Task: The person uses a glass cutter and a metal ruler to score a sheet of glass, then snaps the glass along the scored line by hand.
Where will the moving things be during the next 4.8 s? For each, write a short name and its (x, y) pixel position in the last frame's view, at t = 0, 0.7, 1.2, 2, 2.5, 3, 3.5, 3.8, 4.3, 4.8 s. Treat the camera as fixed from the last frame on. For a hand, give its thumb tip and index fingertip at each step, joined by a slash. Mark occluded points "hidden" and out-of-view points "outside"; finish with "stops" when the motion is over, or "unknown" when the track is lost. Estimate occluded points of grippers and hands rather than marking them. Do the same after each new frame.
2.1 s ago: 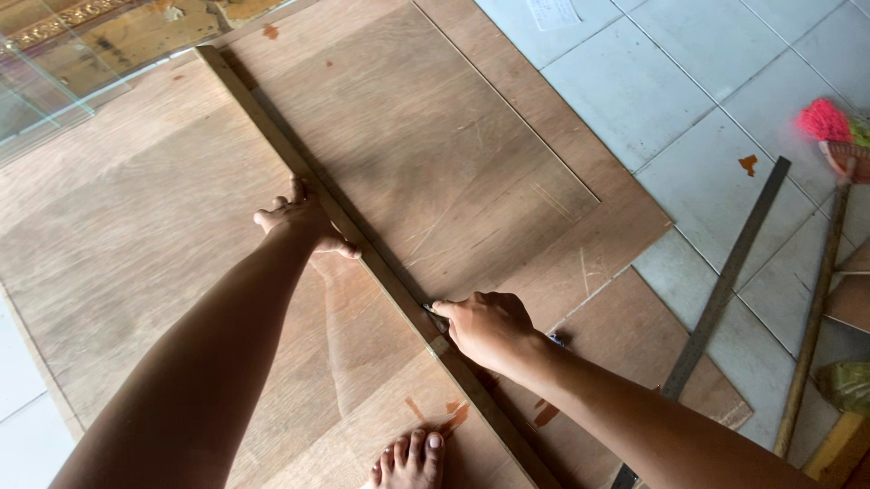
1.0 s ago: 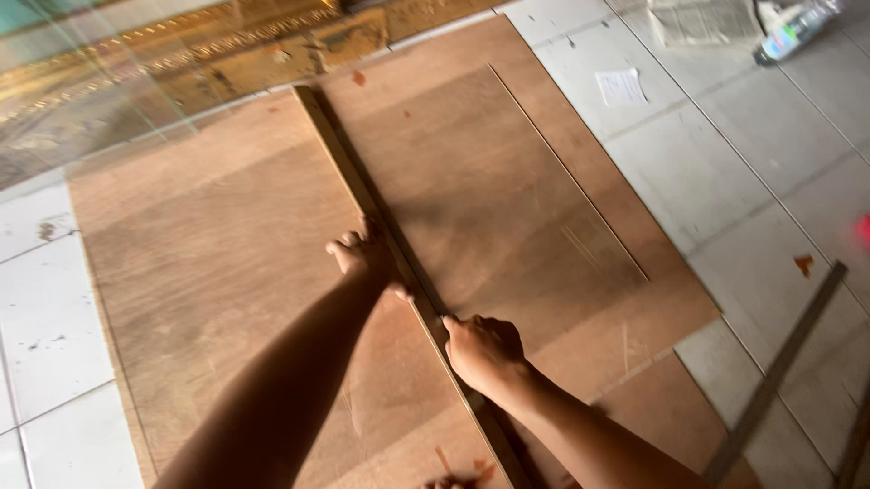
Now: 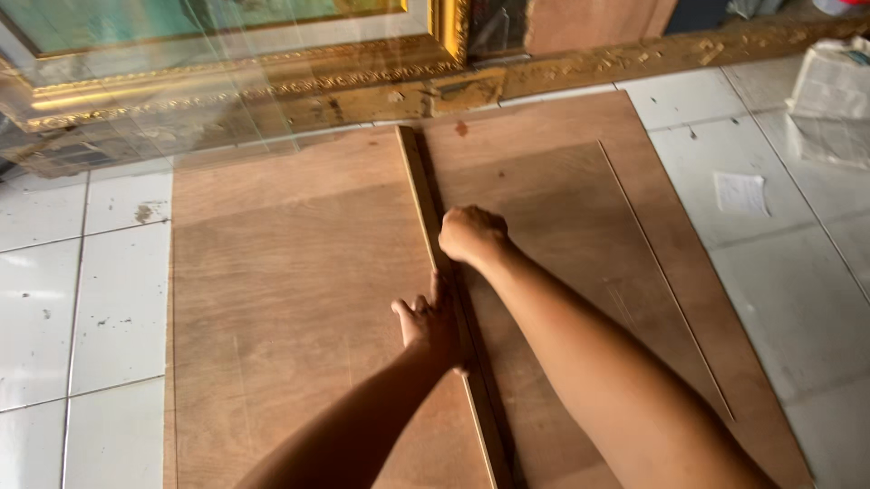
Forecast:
long wooden straightedge: (459, 346) (469, 371) (456, 342) (451, 332) (453, 331) (453, 331) (452, 329) (460, 349) (469, 368) (469, 378)
brass glass cutter: hidden (535, 480) hidden hidden hidden hidden hidden hidden hidden outside
left hand: (449, 332)/(451, 288) (464, 378)/(447, 285) (468, 379)/(444, 272) (469, 382)/(447, 285) (469, 382)/(447, 284) (467, 381)/(448, 282) (467, 379)/(447, 283) (458, 355)/(445, 279) (463, 372)/(442, 282) (449, 368)/(436, 280)
right hand: (454, 229)/(456, 235) outside/(533, 468) (461, 276)/(463, 284) (441, 168)/(442, 158) (439, 168)/(440, 163) (440, 169)/(439, 162) (446, 186)/(441, 189) (459, 260)/(462, 266) (508, 454)/(508, 458) outside

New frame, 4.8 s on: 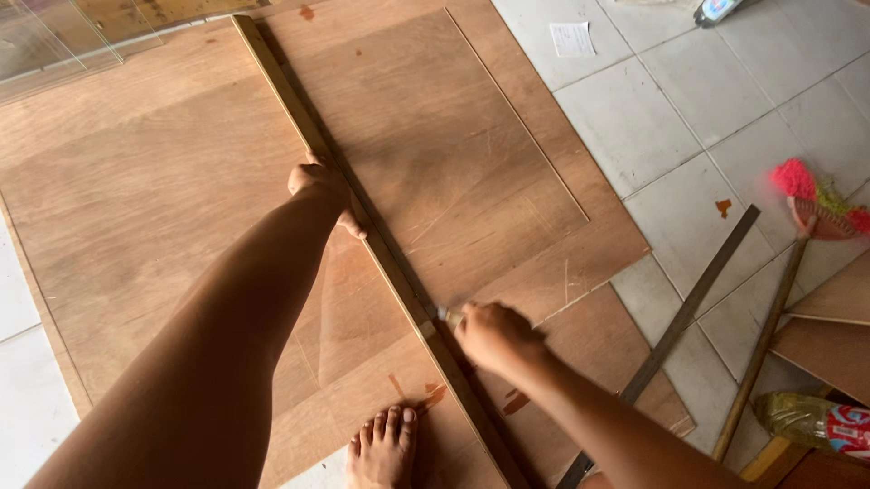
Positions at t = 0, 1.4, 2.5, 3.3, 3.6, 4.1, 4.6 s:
long wooden straightedge: (377, 244) (640, 247) (653, 230) stops
brass glass cutter: (451, 316) (660, 290) (682, 335) stops
clear glass sheet: (299, 197) (299, 197) (314, 217) (279, 235) (282, 245) (279, 247) (279, 253)
left hand: (357, 241)/(324, 164) (477, 288)/(472, 245) (203, 399)/(165, 367) (308, 326)/(298, 368) (278, 367)/(281, 401) (256, 366)/(197, 350) (222, 411)/(187, 380)
right hand: (466, 328)/(470, 333) (629, 316)/(656, 316) (426, 257)/(448, 221) (432, 301)/(454, 315) (446, 319)/(451, 326) (384, 308)/(395, 270) (389, 307)/(388, 258)

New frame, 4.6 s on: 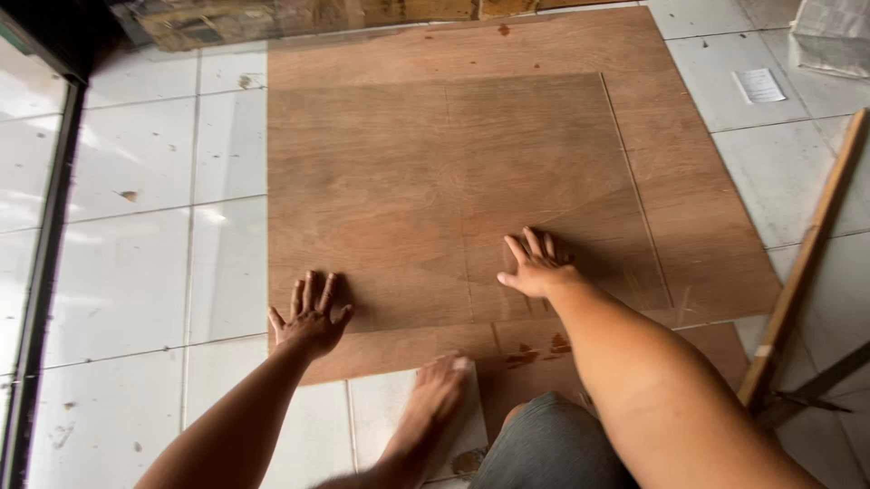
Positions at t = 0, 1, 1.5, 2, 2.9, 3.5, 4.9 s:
clear glass sheet: (428, 201) (412, 230) (408, 234) (416, 227) (412, 218) (321, 226) (328, 167)
smaller clear glass piece: hidden hidden hidden hidden hidden (553, 264) outside
left hand: (350, 306)/(332, 275) (315, 342)/(298, 309) (388, 345)/(385, 355) (379, 352)/(381, 369) (371, 354)/(378, 377) (385, 364)/(384, 379) outside
right hand: (498, 276)/(509, 237) (468, 334)/(486, 299) (488, 365)/(490, 377) (498, 366)/(489, 372) (502, 365)/(489, 371) (505, 344)/(492, 357) outside

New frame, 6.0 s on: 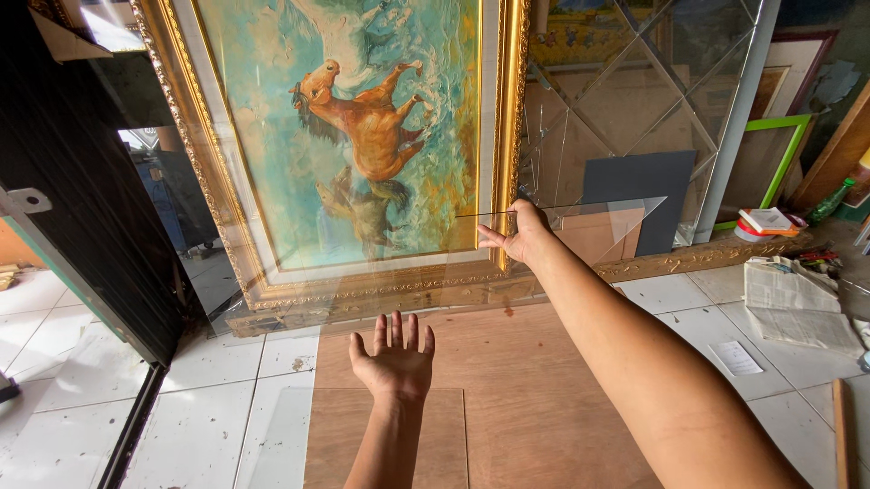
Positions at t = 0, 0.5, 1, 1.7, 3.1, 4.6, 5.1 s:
clear glass sheet: (347, 441) (347, 441) (347, 441) (347, 441) outside (508, 471) (507, 434)
smaller clear glass piece: (557, 238) (522, 218) (464, 224) hidden hidden hidden hidden
left hand: (353, 334)/(380, 318) (378, 306)/(406, 283) (389, 315)/(420, 293) (418, 442)/(407, 421) outside (379, 460)/(388, 445) (422, 459)/(429, 453)
right hand: (509, 213)/(513, 220) (529, 160)/(523, 184) (518, 168)/(513, 184) (487, 374)/(479, 386) outside outside outside

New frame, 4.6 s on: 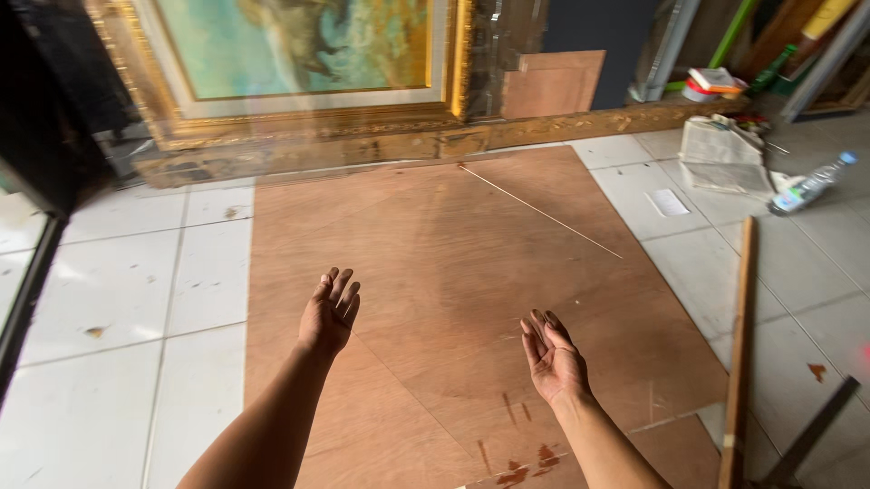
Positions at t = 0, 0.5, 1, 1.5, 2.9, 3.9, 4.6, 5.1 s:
clear glass sheet: (455, 306) (459, 273) (439, 276) (418, 288) stops
long metal ruler: (813, 435) (813, 435) (813, 435) (813, 435) outside (650, 293) (529, 351) (535, 379)
left hand: (325, 278)/(334, 270) (370, 276)/(378, 276) (322, 305)/(309, 315) (517, 350)/(524, 317) (615, 380)/(629, 365) (487, 277)/(480, 263) (306, 359)/(299, 351) (325, 361)/(319, 340)
right hand: (544, 324)/(545, 313) (534, 313)/(545, 305) (462, 327)/(469, 328) (532, 366)/(528, 384) outside (603, 297)/(624, 294) (518, 362)/(543, 357) (524, 391)/(535, 375)

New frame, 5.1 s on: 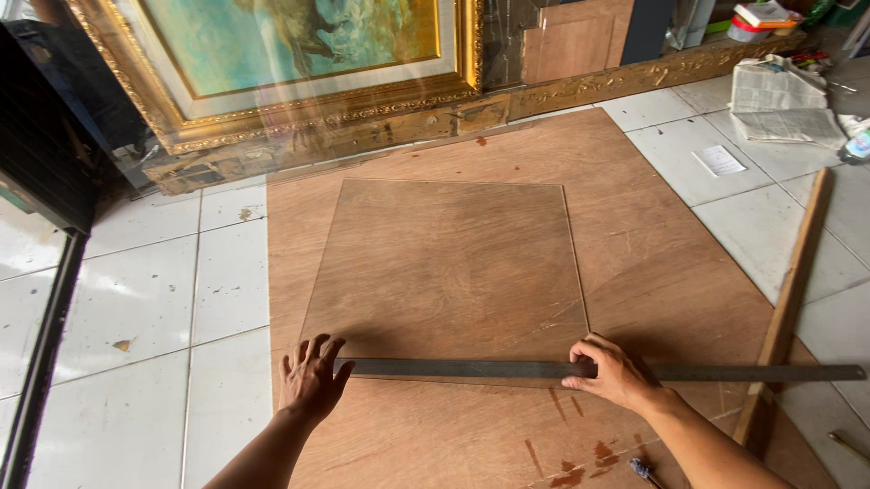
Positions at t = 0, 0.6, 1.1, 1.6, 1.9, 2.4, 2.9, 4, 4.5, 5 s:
long metal ruler: (578, 369) (531, 372) (532, 370) (532, 370) (532, 370) (514, 372) (568, 372) stops
thin black pen: outside outside outside (779, 478) (774, 469) outside (540, 351) (555, 377) (557, 349) (529, 328)
left hand: (351, 364)/(344, 342) (563, 376)/(574, 348) (656, 444)/(679, 421) (430, 321)/(422, 293) (461, 369)/(457, 329) (647, 423)/(663, 385) (311, 355)/(276, 354) (320, 345)/(292, 356) stops
right hand: (567, 384)/(578, 366) (674, 458)/(686, 455) outside (789, 428)/(852, 441) (783, 457)/(775, 475) (853, 462)/(848, 488) (514, 341)/(505, 336) (530, 374)/(536, 358) (533, 331)/(532, 316) (503, 329)/(497, 324)

